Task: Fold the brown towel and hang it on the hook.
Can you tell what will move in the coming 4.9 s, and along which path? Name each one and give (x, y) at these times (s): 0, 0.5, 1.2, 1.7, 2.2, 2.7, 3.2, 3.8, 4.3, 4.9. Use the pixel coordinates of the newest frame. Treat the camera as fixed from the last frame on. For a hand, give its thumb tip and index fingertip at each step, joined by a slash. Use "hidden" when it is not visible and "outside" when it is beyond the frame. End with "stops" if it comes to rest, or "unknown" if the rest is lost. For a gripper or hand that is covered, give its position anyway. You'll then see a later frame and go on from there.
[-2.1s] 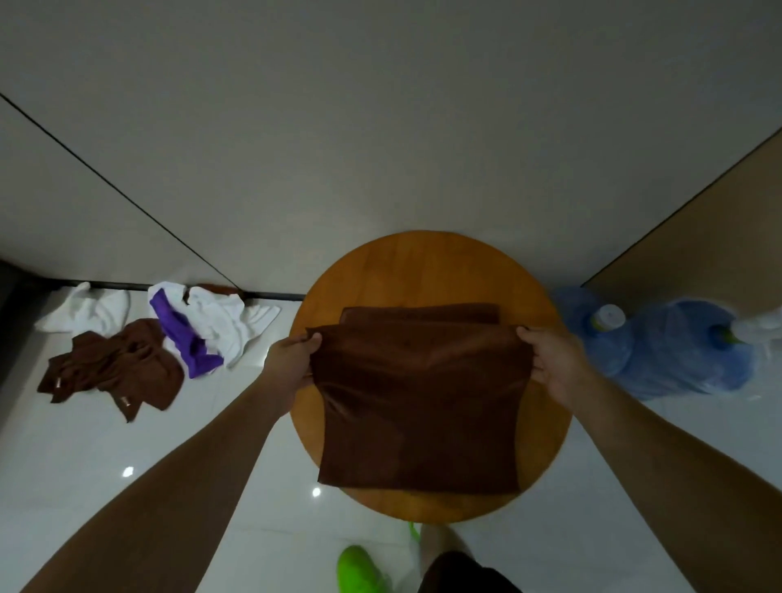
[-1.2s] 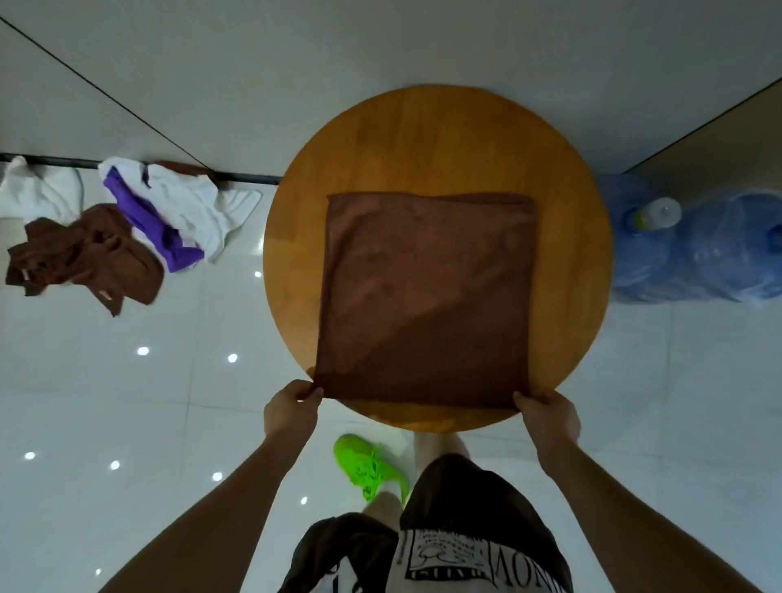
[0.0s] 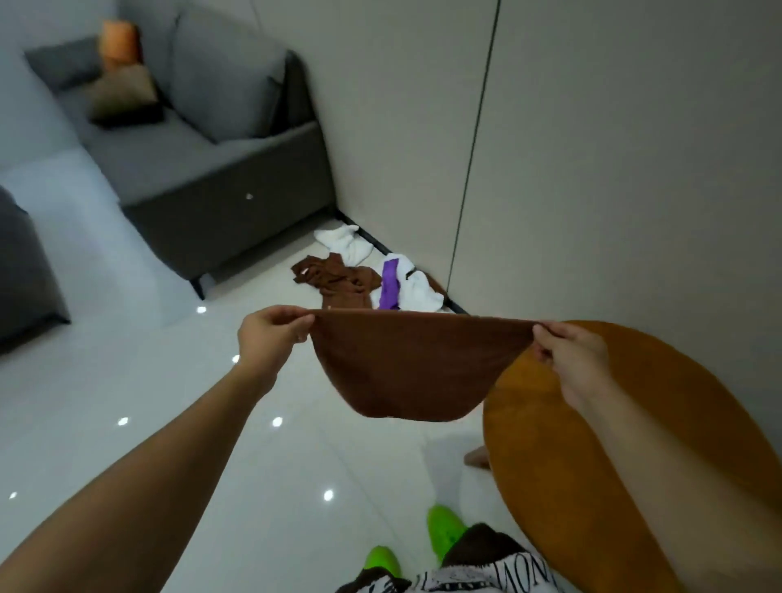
brown towel: (418, 362) (198, 381) outside hidden hidden hidden hidden hidden hidden hidden
left hand: (311, 317)/(311, 313) outside unknown
right hand: (533, 332)/(534, 327) (293, 271)/(293, 268) outside unknown

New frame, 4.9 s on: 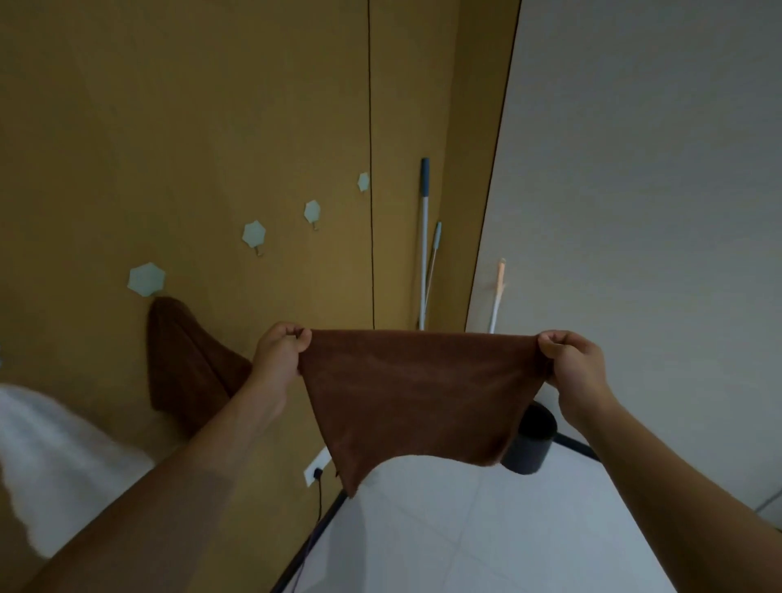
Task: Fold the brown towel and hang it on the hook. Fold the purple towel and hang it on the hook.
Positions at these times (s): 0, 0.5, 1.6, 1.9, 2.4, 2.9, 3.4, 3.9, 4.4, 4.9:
brown towel: (415, 394) (387, 337) (296, 284) (294, 292) (302, 307) (312, 302) (311, 289) hidden hidden hidden
left hand: (309, 333)/(309, 335) (294, 288)/(313, 304) (236, 287)/(249, 249) (239, 290)/(243, 256) (268, 282)/(260, 284) (279, 290)/(266, 286) (259, 386)/(229, 384) outside unknown
right hand: (542, 342)/(535, 343) (441, 279)/(440, 288) (326, 251)/(293, 241) (302, 254)/(273, 239) (290, 279)/(270, 275) (298, 281)/(282, 267) (282, 360)/(249, 347) outside unknown

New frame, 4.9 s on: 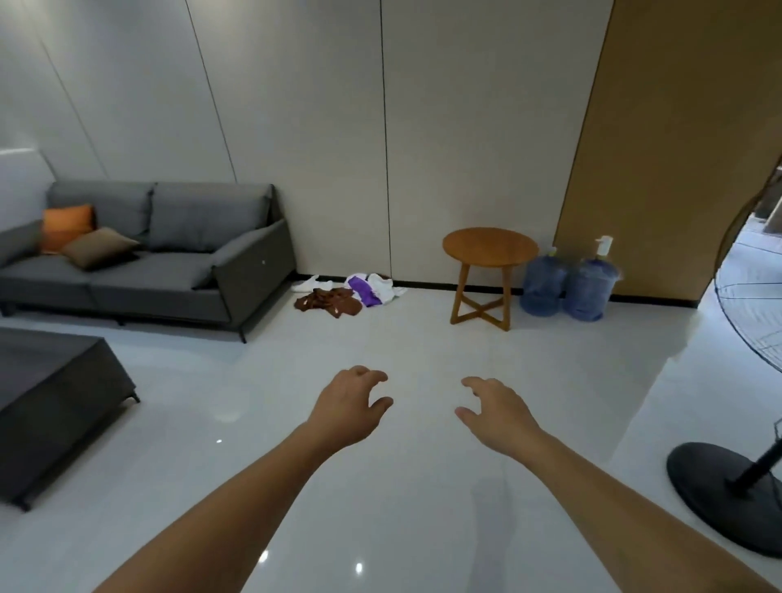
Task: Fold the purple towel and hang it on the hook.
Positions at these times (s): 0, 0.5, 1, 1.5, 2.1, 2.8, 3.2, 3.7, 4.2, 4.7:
left hand: (390, 396)/(386, 372) (362, 326)/(355, 316) (335, 263)/(331, 257) (327, 251)/(323, 248) (334, 212)/(332, 211) (336, 209)/(335, 209) (341, 206)/(341, 208) (345, 216)/(344, 218) (348, 242)/(346, 245) (351, 281)/(350, 284)
right hand: (457, 406)/(464, 379) (409, 327)/(412, 312) (370, 263)/(374, 255) (356, 253)/(360, 247) (357, 216)/(359, 213) (359, 212)/(362, 212) (363, 212)/(367, 213) (369, 220)/(372, 223) (372, 248)/(372, 248) (372, 286)/(371, 287)

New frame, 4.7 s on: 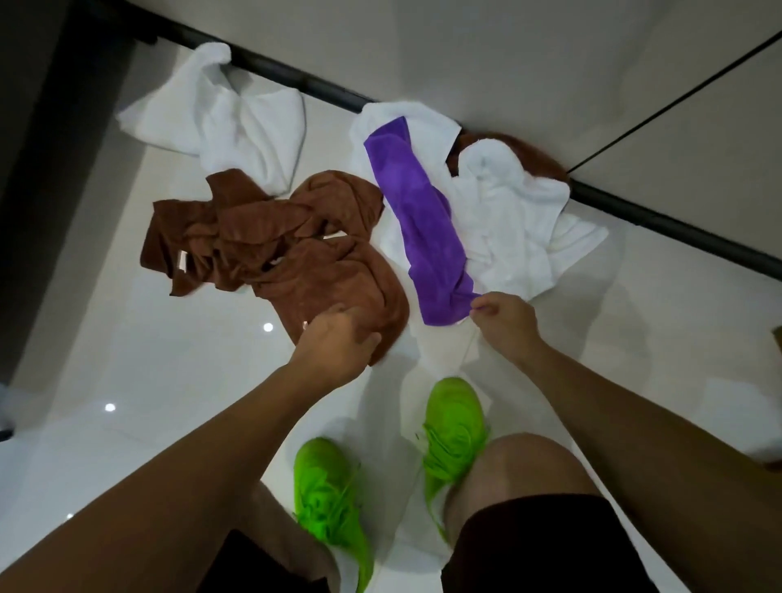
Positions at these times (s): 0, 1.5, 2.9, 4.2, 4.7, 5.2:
purple towel: (422, 223) (434, 238) hidden hidden hidden hidden
left hand: (375, 332)/(365, 325) (424, 343)/(414, 343) unknown
right hand: (474, 314)/(469, 309) (495, 307)/(494, 314) unknown

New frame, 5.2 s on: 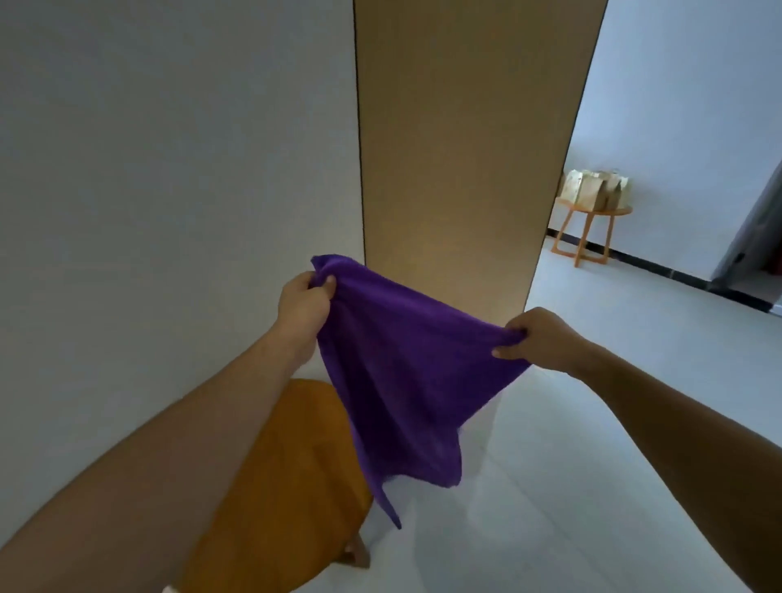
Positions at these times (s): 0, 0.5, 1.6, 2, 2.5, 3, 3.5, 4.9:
purple towel: (407, 370) (300, 376) (226, 341) (268, 456) (264, 462) (254, 444) (268, 461) outside
left hand: (333, 276)/(340, 277) (152, 258)/(155, 267) (134, 336)/(136, 337) (191, 497)/(187, 503) (170, 466)/(168, 483) (176, 427)/(177, 433) (210, 538)/(207, 550) outside
right hand: (493, 349)/(498, 347) (372, 232)/(367, 231) (304, 299)/(300, 304) (348, 424)/(347, 426) (320, 407)/(324, 407) (305, 382)/(305, 384) (338, 471)/(346, 471) outside

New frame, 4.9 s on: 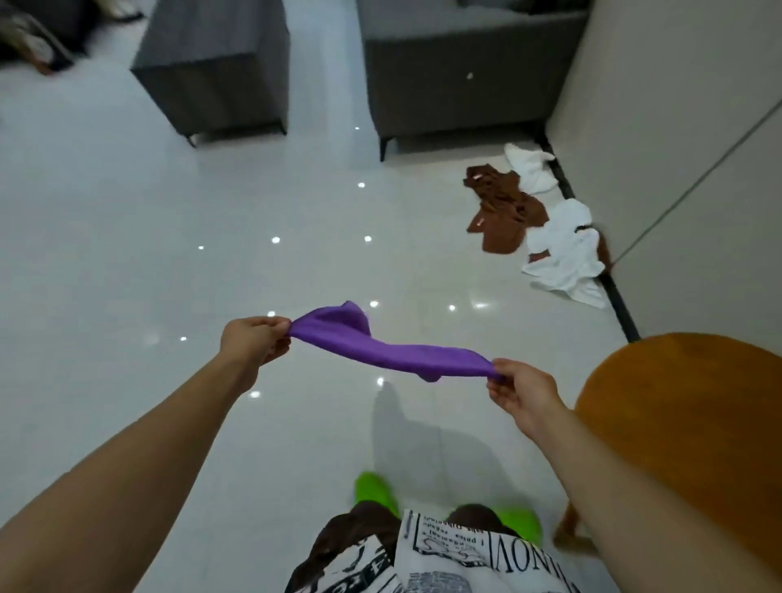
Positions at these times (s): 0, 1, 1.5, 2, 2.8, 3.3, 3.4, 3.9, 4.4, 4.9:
purple towel: (391, 352) outside outside outside outside outside outside outside outside outside
left hand: (286, 328)/(289, 328) outside outside outside outside outside outside outside outside unknown
right hand: (494, 370)/(491, 366) outside outside outside outside outside outside outside outside unknown

